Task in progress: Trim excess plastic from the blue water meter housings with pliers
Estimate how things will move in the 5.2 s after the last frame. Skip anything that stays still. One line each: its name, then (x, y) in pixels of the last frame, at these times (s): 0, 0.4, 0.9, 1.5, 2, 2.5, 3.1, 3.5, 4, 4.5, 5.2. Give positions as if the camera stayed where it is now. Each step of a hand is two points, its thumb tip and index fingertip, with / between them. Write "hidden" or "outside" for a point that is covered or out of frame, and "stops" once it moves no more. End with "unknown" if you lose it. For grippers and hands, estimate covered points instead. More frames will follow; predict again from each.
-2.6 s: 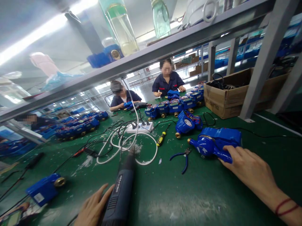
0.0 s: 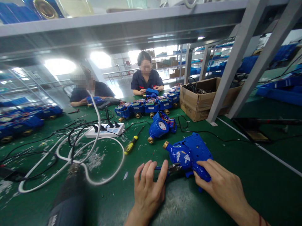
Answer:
right hand: (201, 170)/(198, 165) (200, 171)/(198, 166) (200, 171)/(198, 168) (198, 170)/(197, 168) (199, 171)/(198, 169) (201, 171)/(199, 170) (199, 172)/(199, 174) (199, 172)/(199, 174) (200, 172)/(199, 171) (201, 175)/(198, 176) (199, 174)/(198, 172)

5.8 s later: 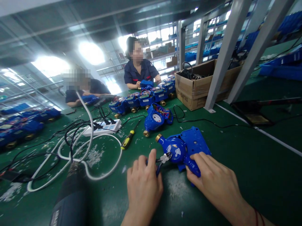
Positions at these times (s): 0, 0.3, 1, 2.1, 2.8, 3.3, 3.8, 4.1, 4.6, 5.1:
blue-handled cutting pliers: (159, 164) (161, 164) (162, 161) (161, 162) (162, 161) (164, 161) (166, 161) (167, 161) (162, 159) (153, 169)
left hand: (153, 170)/(154, 152) (153, 169)/(158, 157) (151, 162)/(160, 149) (151, 164)/(156, 157) (157, 170)/(159, 156) (155, 165)/(157, 159) (155, 165)/(156, 160) (154, 166)/(155, 162) (155, 170)/(158, 161) (159, 186)/(157, 175)
right hand: (193, 165)/(192, 162) (193, 165)/(193, 163) (193, 165)/(192, 162) (191, 165)/(192, 162) (191, 165)/(193, 162) (190, 167)/(193, 164) (190, 167)/(193, 168) (190, 167)/(193, 168) (191, 167)/(193, 166) (192, 167)/(193, 165)

